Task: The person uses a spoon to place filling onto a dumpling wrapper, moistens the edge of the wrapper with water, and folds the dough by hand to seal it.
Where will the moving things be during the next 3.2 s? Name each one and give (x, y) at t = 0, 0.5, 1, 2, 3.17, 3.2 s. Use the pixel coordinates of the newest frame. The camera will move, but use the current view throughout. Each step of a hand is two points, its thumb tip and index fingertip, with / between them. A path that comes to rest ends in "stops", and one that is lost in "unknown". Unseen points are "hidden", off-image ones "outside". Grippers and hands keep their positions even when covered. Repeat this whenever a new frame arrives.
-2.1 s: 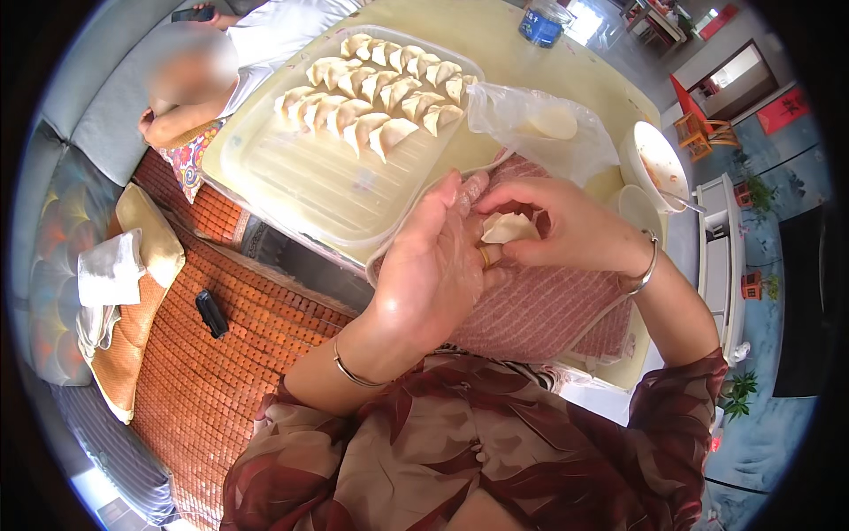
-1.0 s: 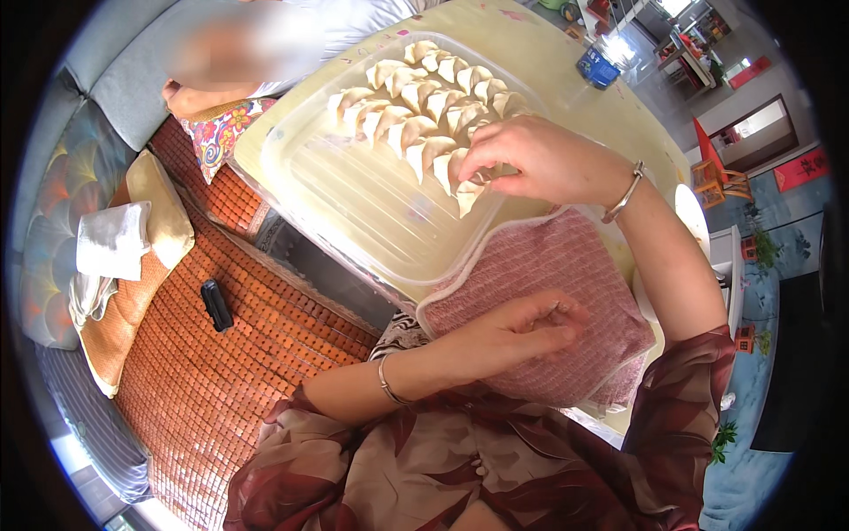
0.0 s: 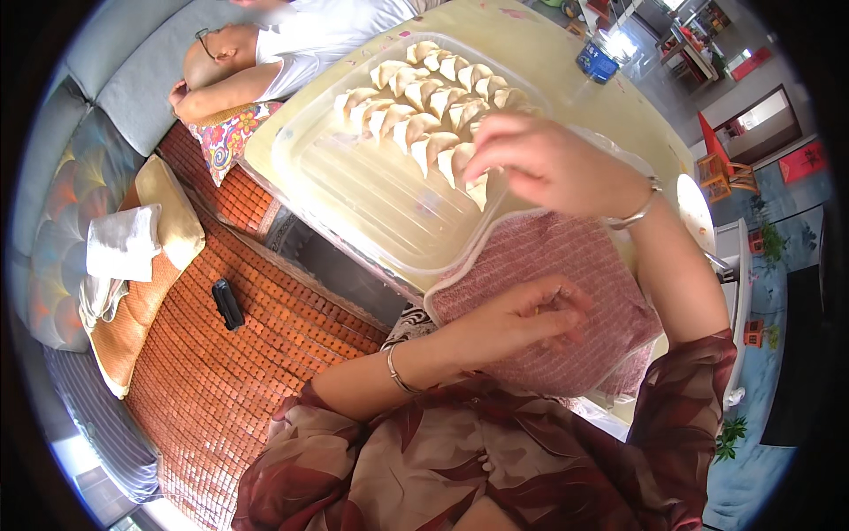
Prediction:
left hand: (573, 319)/(589, 304) (590, 264)/(594, 235) (546, 326)/(567, 270) (640, 303)/(640, 282) (665, 320)/(679, 300) (665, 320)/(679, 299)
right hand: (511, 173)/(480, 179) (625, 313)/(622, 294) (584, 350)/(591, 314) (694, 274)/(693, 267) (620, 175)/(626, 175) (620, 175)/(627, 175)

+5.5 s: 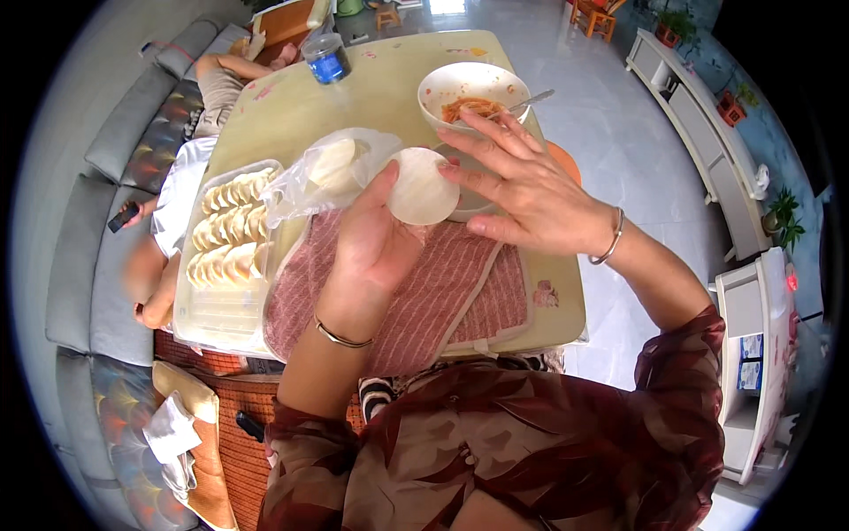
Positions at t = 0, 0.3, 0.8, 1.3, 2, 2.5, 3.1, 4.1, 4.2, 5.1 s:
round dumpling wrapper: (422, 187) (409, 184) (427, 191) (418, 191) (415, 196) (408, 201) (409, 194) (392, 180) (390, 181) (399, 190)
metal spoon: (520, 105) (520, 105) (520, 105) (520, 105) (520, 105) (520, 105) (520, 105) (520, 105) (505, 108) (498, 96)
left hand: (385, 163)/(416, 150) (378, 160)/(411, 151) (387, 166)/(425, 159) (374, 162)/(430, 155) (370, 166)/(431, 160) (358, 161)/(421, 147) (357, 160)/(412, 143) (349, 159)/(392, 147) (344, 161)/(390, 148) (347, 173)/(404, 164)
right hand: (469, 229)/(458, 176) (479, 222)/(481, 186) (462, 227)/(450, 173) (477, 218)/(479, 167) (472, 212)/(488, 185) (422, 256)/(410, 202) (424, 253)/(407, 202) (550, 105)/(549, 108) (542, 87)/(535, 94) (521, 107)/(512, 107)

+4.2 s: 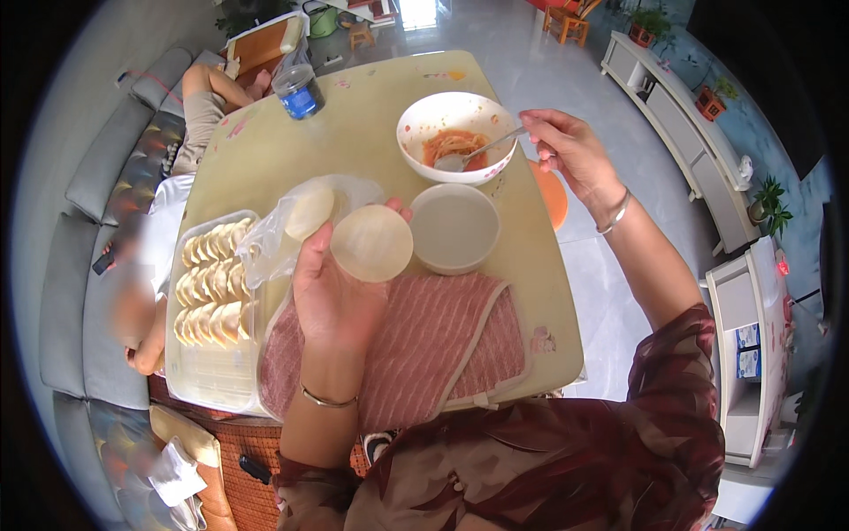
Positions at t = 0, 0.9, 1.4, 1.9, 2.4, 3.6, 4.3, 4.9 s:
round dumpling wrapper: (371, 243) (382, 256) (383, 257) (382, 257) (381, 255) (371, 249) (396, 250) (388, 248)
metal spoon: (488, 146) (480, 135) (472, 125) (467, 127) (464, 142) (484, 106) (406, 205) (396, 222)
left hand: (321, 222)/(368, 200) (325, 241)/(384, 219) (330, 240)/(386, 219) (330, 240)/(384, 219) (329, 240)/(382, 219) (322, 228)/(370, 209) (336, 220)/(396, 203) (331, 221)/(389, 200)
right hand: (525, 118)/(518, 123) (505, 146)/(495, 145) (487, 117)/(479, 121) (479, 122)/(471, 131) (475, 143)/(468, 146) (531, 85)/(513, 94) (464, 133)/(451, 159) (476, 175)/(455, 187)

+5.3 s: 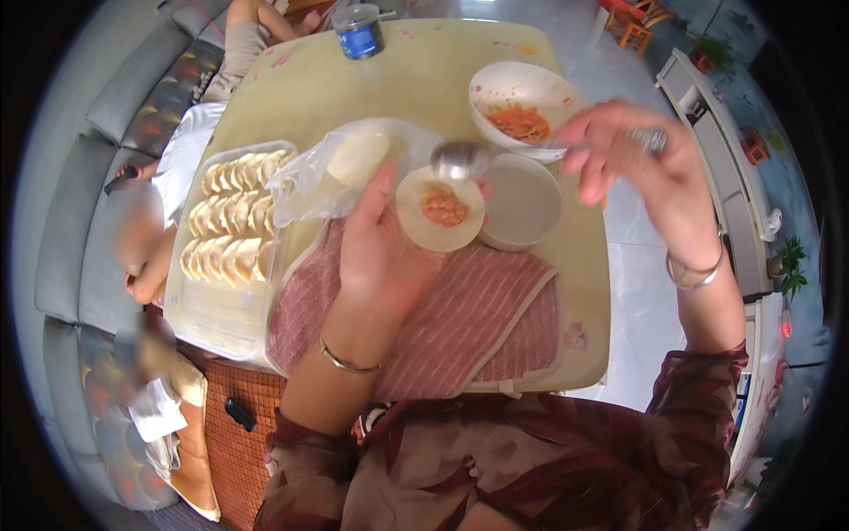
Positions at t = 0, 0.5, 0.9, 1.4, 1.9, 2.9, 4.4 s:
round dumpling wrapper: (439, 208) (424, 215) (420, 213) (416, 208) (416, 206) (416, 204) (428, 202)
metal spoon: (524, 153) (526, 102) (527, 100) (535, 118) (534, 91) (543, 96) (514, 146)
left hand: (385, 167)/(451, 161) (366, 175)/(437, 172) (364, 174)/(433, 172) (360, 170)/(429, 167) (361, 166)/(429, 166) (363, 166)/(429, 165) (375, 162)/(436, 154)
right hand: (595, 128)/(564, 137) (537, 89)/(527, 99) (546, 80)/(532, 94) (556, 93)/(545, 107) (557, 75)/(543, 87) (574, 84)/(560, 92) (580, 114)/(546, 126)

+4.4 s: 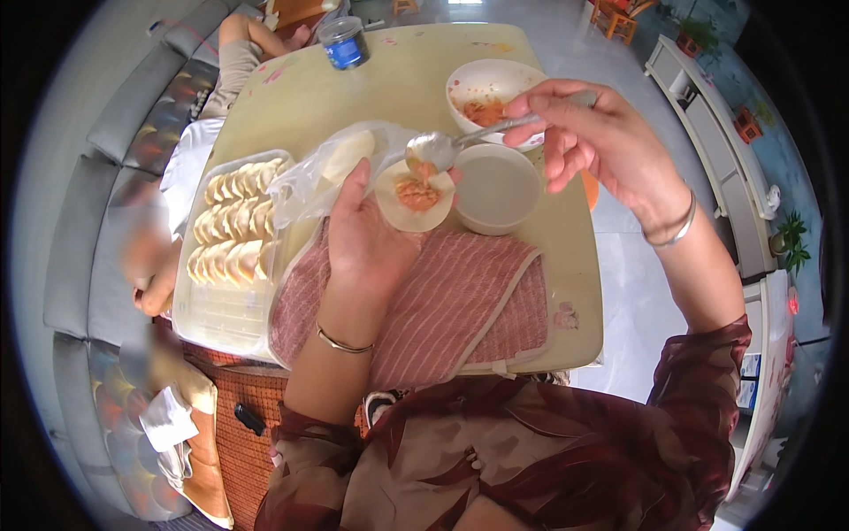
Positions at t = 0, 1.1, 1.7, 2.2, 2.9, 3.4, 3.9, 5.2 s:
round dumpling wrapper: (415, 195) (416, 209) (408, 225) (410, 223) (412, 221) (411, 217) (413, 209) (412, 204)
metal spoon: (484, 133) (540, 102) (516, 83) (508, 89) (519, 93) (511, 100) (521, 87) (526, 115)
left hand: (363, 162)/(420, 151) (358, 175)/(424, 169) (342, 189)/(415, 182) unknown
right hand: (541, 96)/(514, 112) (560, 78)/(548, 94) (529, 69)/(520, 83) (526, 72)/(515, 89) (533, 77)/(523, 96) (532, 80)/(518, 94) (555, 69)/(541, 81) (544, 97)/(527, 110)

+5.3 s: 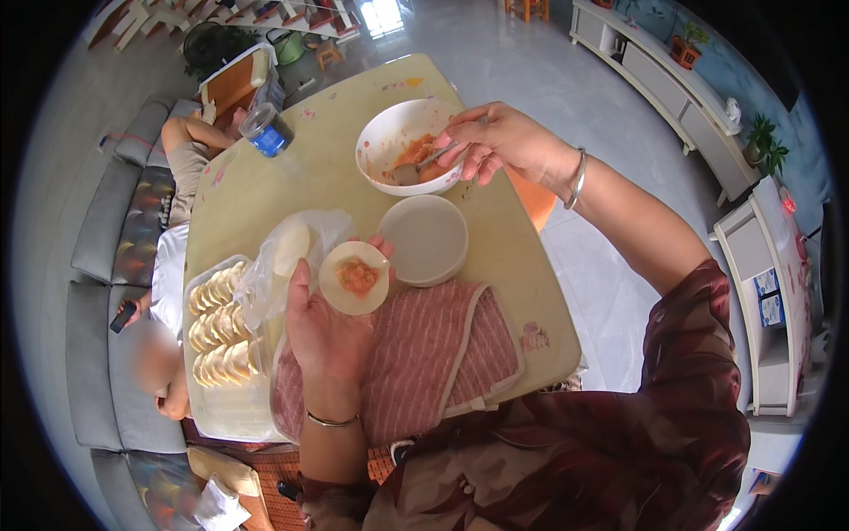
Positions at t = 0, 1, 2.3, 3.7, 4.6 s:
round dumpling wrapper: (354, 277) (346, 196) (349, 267) stops
metal spoon: (434, 155) (425, 151) (464, 92) (443, 146) (444, 89)
left hand: (300, 263)/(354, 239) (298, 172)/(355, 163) (296, 249)/(349, 229) stops
right hand: (449, 129)/(440, 146) (462, 124)/(446, 135) (511, 67)/(495, 75) (459, 116)/(453, 130) (490, 68)/(474, 74)

